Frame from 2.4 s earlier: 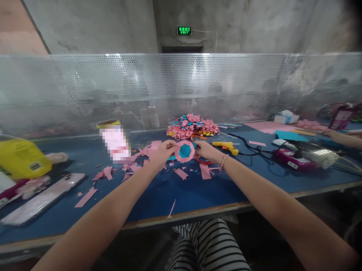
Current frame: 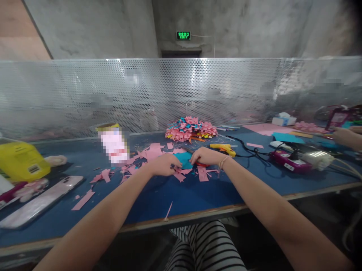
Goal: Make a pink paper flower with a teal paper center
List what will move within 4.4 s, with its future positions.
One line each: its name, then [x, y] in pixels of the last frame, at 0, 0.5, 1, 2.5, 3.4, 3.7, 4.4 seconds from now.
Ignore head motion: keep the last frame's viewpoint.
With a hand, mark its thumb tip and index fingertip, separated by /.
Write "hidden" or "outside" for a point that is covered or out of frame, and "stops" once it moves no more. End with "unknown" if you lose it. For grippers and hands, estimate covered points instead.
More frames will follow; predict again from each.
teal paper circle: [184, 161] [186, 163] [182, 155] [167, 149] [167, 149] [169, 153] [175, 158]
yellow hot glue gun: [225, 149] [225, 149] [221, 145] [191, 146] [190, 146] [190, 146] [195, 146]
left hand: [174, 171]/[184, 172] [189, 172]/[190, 162] [178, 157]/[174, 163] [165, 150]/[163, 157] [166, 151]/[163, 157] [169, 154]/[164, 160] [176, 164]/[167, 165]

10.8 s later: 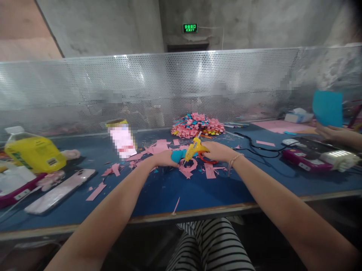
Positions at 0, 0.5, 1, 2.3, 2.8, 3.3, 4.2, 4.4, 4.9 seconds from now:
teal paper circle: [178, 156] [178, 156] [178, 155] [178, 152] [180, 151] [189, 151] [189, 155] [188, 158] [188, 158]
yellow hot glue gun: [195, 148] [195, 148] [195, 146] [217, 130] [243, 143] stops
left hand: [179, 167]/[179, 163] [179, 168]/[179, 164] [180, 168]/[178, 164] [177, 162]/[178, 156] [173, 151]/[176, 148] [180, 152]/[184, 150] [183, 153]/[183, 155] stops
right hand: [203, 153]/[201, 150] [204, 153]/[203, 151] [203, 152]/[202, 148] [216, 138]/[221, 131] [216, 136]/[215, 138] [195, 150]/[195, 147] [195, 154]/[194, 154] [195, 154]/[193, 156] [195, 156]/[192, 157]

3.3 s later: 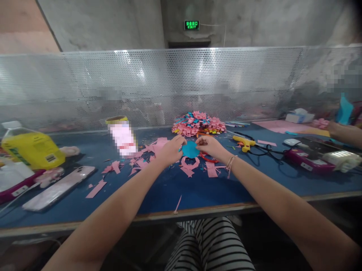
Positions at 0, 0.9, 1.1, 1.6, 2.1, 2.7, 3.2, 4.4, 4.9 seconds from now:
pink paper flower ring: [190, 162] [190, 162] [190, 162] [190, 162] [190, 162] [190, 162] [191, 162] [189, 153] [192, 150]
teal paper circle: [190, 150] [190, 153] [189, 156] [189, 157] [190, 156] [190, 157] [191, 160] [188, 152] [192, 151]
left hand: [181, 150]/[186, 148] [184, 151]/[184, 153] [185, 154]/[184, 155] [184, 154]/[184, 155] [185, 154]/[184, 156] [184, 158]/[183, 159] [189, 169]/[196, 161] [188, 154]/[191, 152] [190, 153]/[191, 150]
right hand: [196, 149]/[196, 145] [197, 152]/[195, 153] [196, 153]/[194, 154] [196, 154]/[194, 156] [197, 155]/[194, 156] [198, 156]/[194, 158] [205, 162]/[196, 156] [193, 156]/[192, 152] [195, 148]/[195, 149]

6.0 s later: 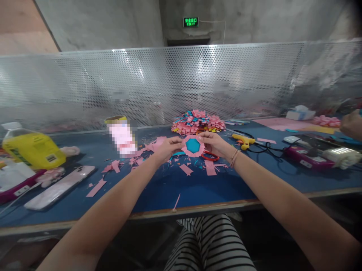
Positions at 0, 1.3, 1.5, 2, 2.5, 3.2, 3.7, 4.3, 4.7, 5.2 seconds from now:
left hand: [185, 145]/[184, 144] [188, 148]/[184, 150] [188, 148]/[184, 150] [188, 148]/[186, 148] [185, 149]/[189, 143] [183, 146]/[185, 146] [184, 147]/[185, 148] [187, 149]/[187, 151] stops
right hand: [199, 140]/[199, 138] [201, 141]/[201, 140] [201, 141]/[201, 140] [200, 143]/[202, 142] [199, 145]/[198, 147] [198, 147]/[194, 147] [199, 148]/[197, 144] [201, 150]/[197, 149] [196, 152]/[194, 151] [196, 152]/[193, 151]

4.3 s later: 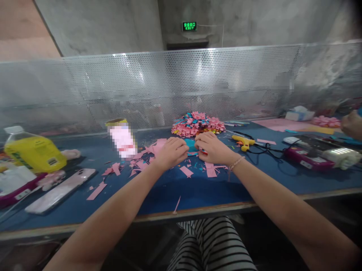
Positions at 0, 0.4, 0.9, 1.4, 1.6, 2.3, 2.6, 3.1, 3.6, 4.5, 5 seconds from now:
pink paper flower ring: [191, 150] [191, 151] [191, 151] [194, 148] [193, 148] [190, 149] [192, 146] [190, 144] [193, 139] [191, 143] [192, 145]
teal paper circle: [191, 143] [190, 145] [191, 146] [194, 145] [193, 145] [189, 142] [191, 140] [189, 138] [188, 139] [191, 153] [192, 155]
left hand: [187, 151]/[187, 152] [188, 152]/[188, 154] [187, 153]/[188, 155] [185, 145]/[186, 147] [185, 146]/[184, 145] [181, 142]/[183, 143] [180, 143]/[183, 145] [181, 145]/[183, 148] [188, 153]/[191, 151] [186, 145]/[187, 146] [188, 147]/[187, 150]
right hand: [201, 151]/[197, 151] [196, 154]/[194, 152] [196, 154]/[193, 153] [207, 147]/[204, 142] [206, 147]/[204, 143] [200, 151]/[199, 148] [205, 145]/[200, 141] [198, 146]/[196, 139] [198, 143]/[195, 135] [193, 146]/[186, 143] [195, 148]/[186, 144]

